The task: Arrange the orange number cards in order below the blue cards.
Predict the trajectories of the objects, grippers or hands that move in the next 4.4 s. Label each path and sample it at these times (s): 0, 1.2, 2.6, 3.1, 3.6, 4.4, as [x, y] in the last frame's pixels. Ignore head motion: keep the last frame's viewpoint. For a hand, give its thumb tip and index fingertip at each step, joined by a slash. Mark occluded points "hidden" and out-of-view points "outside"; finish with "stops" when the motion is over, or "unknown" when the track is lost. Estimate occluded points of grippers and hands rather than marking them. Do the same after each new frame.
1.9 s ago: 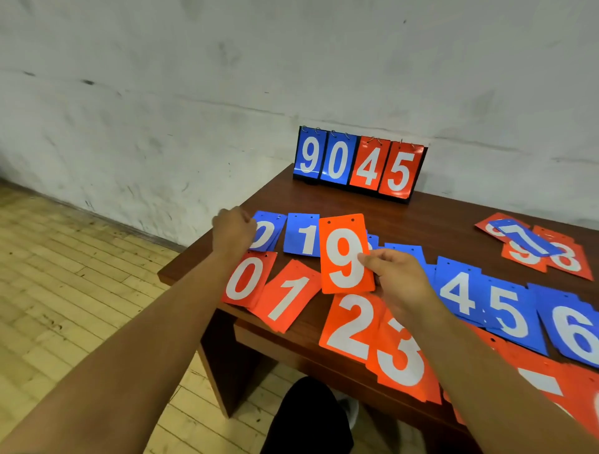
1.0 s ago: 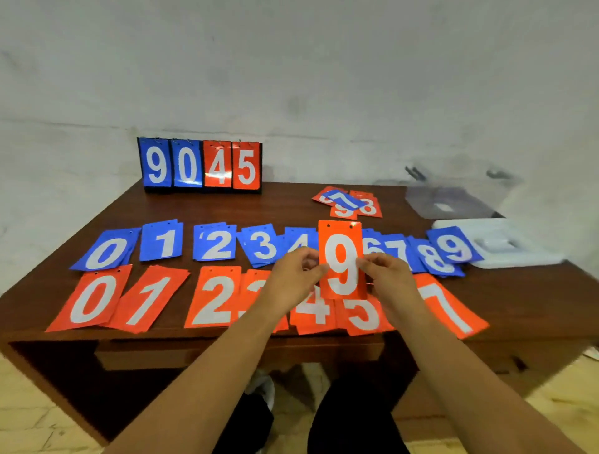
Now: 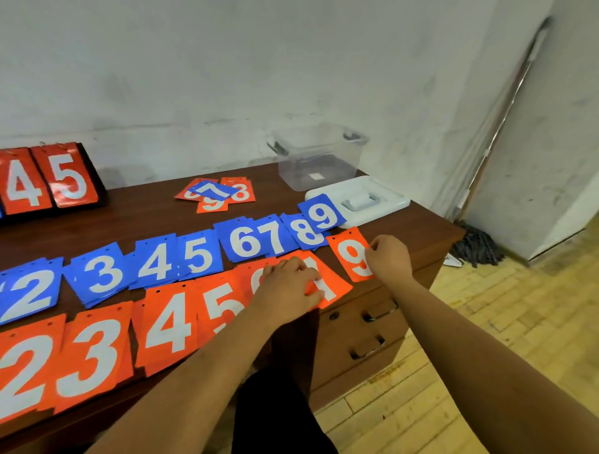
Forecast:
orange 9 card: [353, 255] [373, 244] stops
orange 8 card: [241, 191] [241, 191] [205, 196] [207, 197] [187, 196] [263, 203]
orange 8 card: hidden [228, 175] [235, 188] [243, 193] [208, 195] [291, 218]
left hand: [323, 290]/[320, 271] [209, 209]/[207, 199] [193, 199]/[192, 199] [196, 200]/[195, 199] [194, 199]/[202, 199] [276, 226]/[280, 223]
right hand: [365, 250]/[372, 247] [245, 206]/[251, 203] [233, 203]/[236, 189] [238, 203]/[245, 202] [223, 208]/[220, 205] [304, 213]/[307, 208]

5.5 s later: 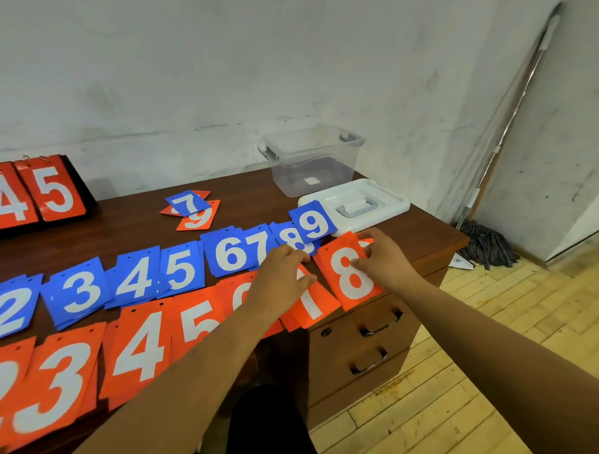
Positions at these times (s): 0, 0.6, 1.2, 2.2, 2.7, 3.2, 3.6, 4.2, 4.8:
orange 9 card: [198, 218] [198, 218] [198, 218] [176, 229] [140, 207] [159, 193] [176, 255] [190, 264] [270, 251]
orange 8 card: [349, 271] [331, 278] [323, 279] stops
blue 7 card: [187, 202] [187, 202] [187, 202] [194, 206] [183, 187] [179, 242] [223, 250] [249, 243] [249, 243]
left hand: [318, 274]/[309, 253] [308, 287]/[309, 265] [194, 224]/[192, 224] [160, 229]/[155, 225] [122, 208]/[118, 206] [153, 248]/[148, 242] [172, 257]/[158, 258] [180, 265]/[161, 264] [238, 267]/[232, 269]
right hand: [348, 260]/[358, 236] [333, 259]/[344, 244] [251, 213]/[260, 208] [193, 206]/[205, 198] [182, 192]/[182, 196] [189, 253]/[188, 247] [240, 253]/[242, 265] [275, 234]/[284, 230] [269, 237]/[277, 228]

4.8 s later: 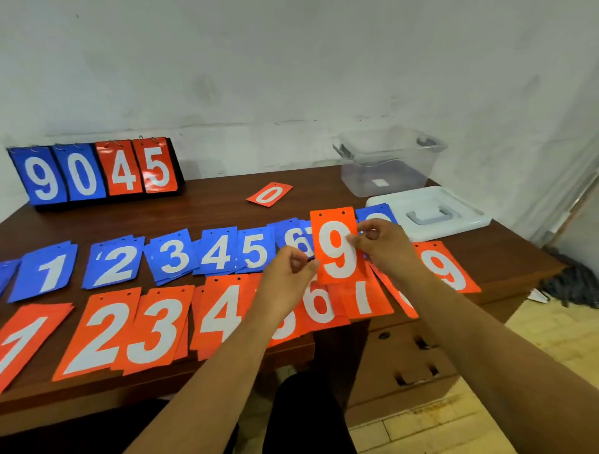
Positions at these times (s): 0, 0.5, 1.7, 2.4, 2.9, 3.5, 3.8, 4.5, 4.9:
orange 9 card: [337, 246] [447, 270] [434, 256] stops
orange 0 card: [270, 194] [270, 194] [271, 191] [256, 171] [231, 218] [98, 218] outside outside outside
left hand: [317, 256]/[310, 258] [415, 285]/[405, 261] [257, 200]/[255, 199] [253, 181]/[251, 177] [222, 219]/[221, 214] [75, 222]/[75, 221] outside outside outside
right hand: [347, 232]/[354, 225] [458, 254]/[460, 258] [299, 195]/[302, 196] [273, 173]/[273, 179] [258, 211]/[251, 219] [126, 206]/[122, 214] [38, 209]/[32, 215] outside outside

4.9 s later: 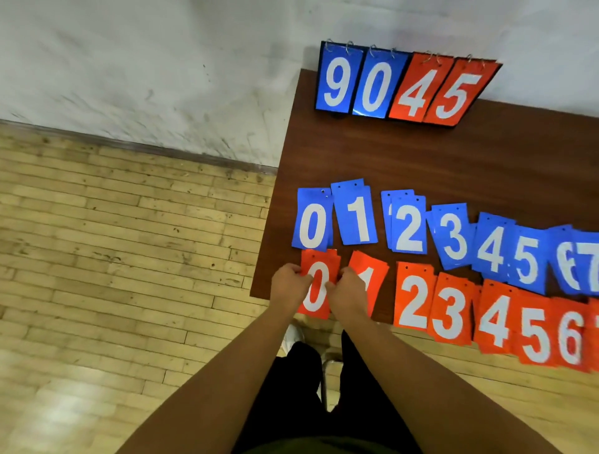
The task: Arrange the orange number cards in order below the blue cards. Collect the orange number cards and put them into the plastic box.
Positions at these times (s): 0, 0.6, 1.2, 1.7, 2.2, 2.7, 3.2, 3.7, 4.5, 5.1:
orange 0 card: [317, 284] [316, 283] [308, 290] [311, 288] [363, 283] hidden hidden hidden hidden hidden
stack of orange 0 cards: [320, 281] [316, 282] [308, 289] [311, 288] hidden hidden hidden hidden hidden hidden
stack of orange 1 cards: [367, 277] [367, 277] [359, 284] [355, 281] [381, 289] [351, 282] [341, 287] [333, 290] hidden hidden
stack of orange 2 cards: [414, 296] [414, 296] [414, 296] [414, 296] [414, 296] [408, 288] [382, 281] [373, 280] [396, 292] [369, 293]
stack of orange 3 cards: [452, 309] [452, 309] [452, 309] [452, 309] [452, 309] [452, 309] [452, 309] [452, 309] [453, 300] [406, 294]
left hand: [308, 274]/[297, 266] [303, 287]/[297, 271] [303, 281]/[297, 275] [307, 278]/[302, 272] [379, 277]/[375, 271] [349, 269]/[347, 262] [339, 274]/[335, 269] [331, 277]/[326, 273] [403, 277]/[392, 268] [371, 281]/[360, 273]
right hand: [327, 277]/[335, 275] [325, 275]/[325, 279] [357, 291]/[379, 290] [357, 281]/[368, 280] [392, 287]/[400, 286] [379, 311]/[390, 301] [367, 297]/[394, 279] [369, 291]/[398, 275] [432, 294]/[438, 291] [408, 308]/[452, 290]

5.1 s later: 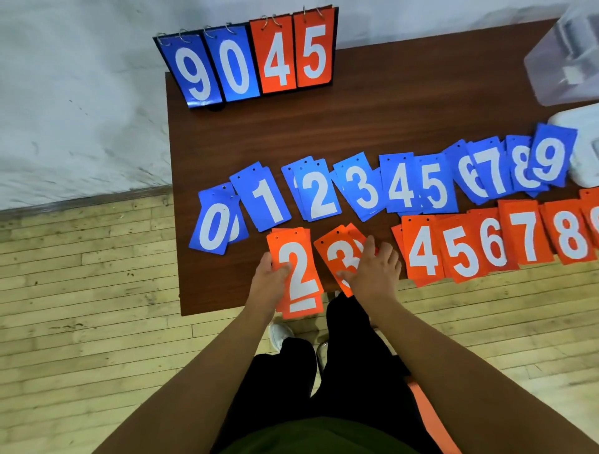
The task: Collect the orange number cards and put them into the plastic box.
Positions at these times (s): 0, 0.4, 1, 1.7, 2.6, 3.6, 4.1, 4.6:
stack of orange 3 cards: [343, 256] [345, 256] [363, 235] [345, 252] hidden hidden hidden hidden
stack of orange 4 cards: [421, 250] [421, 250] [419, 234] [383, 251] [417, 217] [387, 230] [418, 189] hidden
stack of orange 5 cards: [460, 248] [460, 248] [460, 248] [460, 248] [460, 248] [426, 254] [445, 223] [442, 223]
stack of orange 6 cards: [492, 241] [492, 241] [492, 241] [492, 241] [492, 241] [492, 241] [492, 241] [487, 228]
left hand: [289, 258]/[281, 254] [284, 254]/[277, 250] [365, 218]/[352, 211] [346, 236]/[336, 232] [430, 203]/[417, 199] [393, 215]/[384, 207] [438, 204]/[436, 193] [452, 205]/[434, 197]
right hand: [338, 270]/[372, 238] [356, 250]/[353, 251] [413, 243]/[417, 235] [387, 259]/[413, 236] [432, 212]/[441, 200] [442, 249]/[453, 243] [459, 210]/[460, 202] [488, 239]/[490, 236]

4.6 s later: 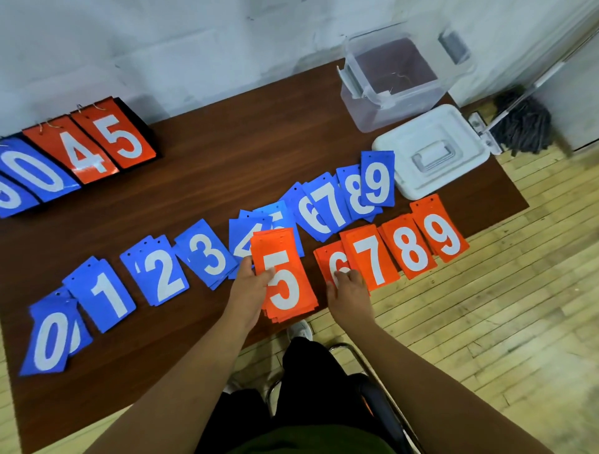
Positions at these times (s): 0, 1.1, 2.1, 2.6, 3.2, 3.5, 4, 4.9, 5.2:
orange 8 card: [408, 246] [408, 246] [408, 246] [408, 246] [408, 246] [408, 246] [408, 246] [374, 248] [387, 225]
stack of orange 5 cards: [283, 275] [270, 259] hidden hidden hidden hidden hidden hidden hidden
stack of orange 6 cards: [335, 263] [325, 243] [296, 253] [290, 260] [284, 259] [295, 247] hidden hidden hidden
stack of orange 7 cards: [370, 257] [370, 257] [342, 259] [344, 270] [341, 262] [349, 234] [343, 236] [318, 244] [342, 227]
left hand: [274, 263]/[264, 254] [268, 246]/[258, 237] [288, 242]/[282, 234] [280, 248]/[271, 242] [274, 247]/[266, 242] [287, 235]/[280, 227] [345, 221]/[335, 211] [316, 227]/[301, 220] [347, 213]/[341, 206]
right hand: [327, 280]/[336, 272] [328, 235]/[332, 227] [342, 270]/[370, 245] [363, 264]/[371, 257] [347, 261]/[353, 255] [359, 227]/[363, 217] [368, 218]/[374, 214] [381, 240]/[385, 241] [399, 215]/[398, 213]

